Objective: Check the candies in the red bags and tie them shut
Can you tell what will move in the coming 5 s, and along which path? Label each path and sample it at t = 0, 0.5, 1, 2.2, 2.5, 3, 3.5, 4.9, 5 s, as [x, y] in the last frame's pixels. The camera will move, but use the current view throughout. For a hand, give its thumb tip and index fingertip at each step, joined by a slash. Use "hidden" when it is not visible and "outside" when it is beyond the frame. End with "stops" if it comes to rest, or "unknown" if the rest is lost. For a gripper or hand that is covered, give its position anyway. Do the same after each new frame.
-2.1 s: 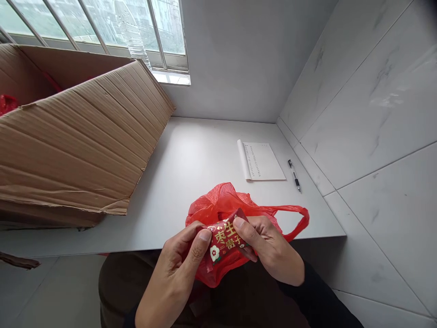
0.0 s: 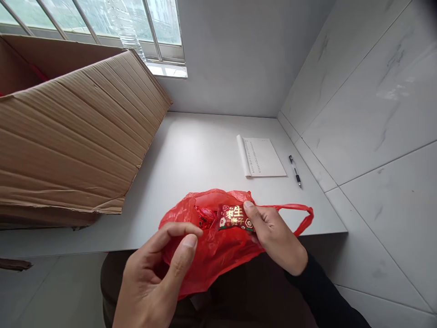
red plastic bag: [215, 235] [216, 239] [218, 237] [230, 224] [229, 224] [231, 228] stops
red candy packet with gold characters: [234, 218] [220, 225] [230, 234] hidden hidden hidden hidden hidden hidden
left hand: [197, 236]/[194, 239] [199, 239]/[194, 229] [194, 242]/[191, 233] [212, 228]/[206, 228] [211, 229]/[207, 226] [219, 234]/[218, 227] [229, 248]/[229, 247] [223, 249]/[231, 227] [224, 248]/[231, 225]
right hand: [241, 204]/[258, 229] [229, 221]/[215, 213] [231, 210]/[224, 210] [230, 230]/[223, 215] [225, 237]/[227, 236] [228, 222]/[221, 226] [233, 216]/[237, 248] [241, 216]/[221, 245] [242, 217]/[222, 245]

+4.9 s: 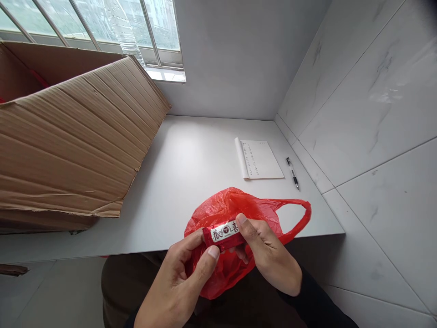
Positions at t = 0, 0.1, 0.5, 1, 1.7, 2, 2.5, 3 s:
right hand: [238, 219]/[219, 248] [239, 219]/[220, 248] [239, 220]/[222, 248] [237, 218]/[224, 252] stops

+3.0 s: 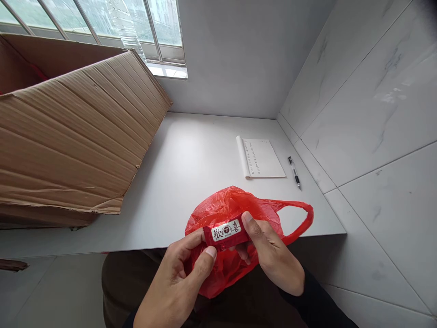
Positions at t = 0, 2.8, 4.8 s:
red plastic bag: [232, 232] [164, 240] [230, 244]
left hand: [221, 251]/[228, 227] [121, 230]/[131, 208] [266, 283]/[259, 272]
right hand: [242, 215]/[227, 253] [199, 272]/[187, 193] [214, 230]/[190, 223]

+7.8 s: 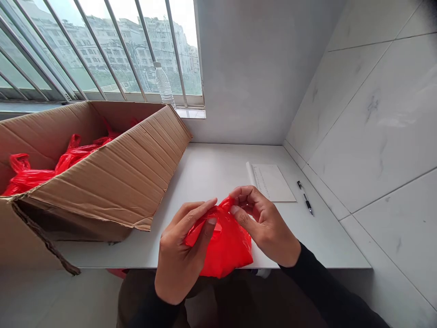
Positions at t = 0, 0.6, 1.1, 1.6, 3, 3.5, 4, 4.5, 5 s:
left hand: [211, 219]/[221, 202] [200, 221]/[199, 217] [181, 237]/[182, 246] [177, 247]/[174, 257] unknown
right hand: [233, 207]/[229, 202] [238, 201]/[234, 199] [244, 199]/[238, 198] [247, 198]/[242, 199] [251, 201]/[246, 201] [254, 204]/[250, 204] [254, 201]/[245, 202] [254, 194]/[253, 199] [255, 188]/[262, 195]

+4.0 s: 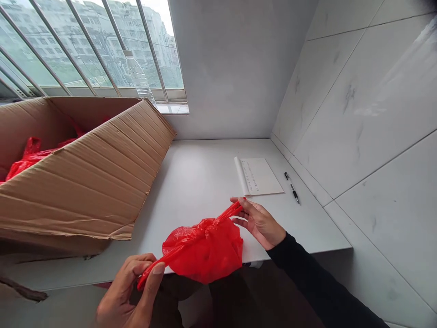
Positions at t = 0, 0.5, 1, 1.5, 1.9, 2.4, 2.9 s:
red plastic bag: [205, 250] [205, 245] [210, 242] [210, 245] [206, 253] [222, 259] [203, 290]
right hand: [240, 198]/[232, 200] [240, 191]/[239, 196] [241, 184]/[248, 192] [240, 185]/[246, 193] [239, 194]/[235, 199] [240, 205]/[230, 208] [241, 207]/[230, 209]

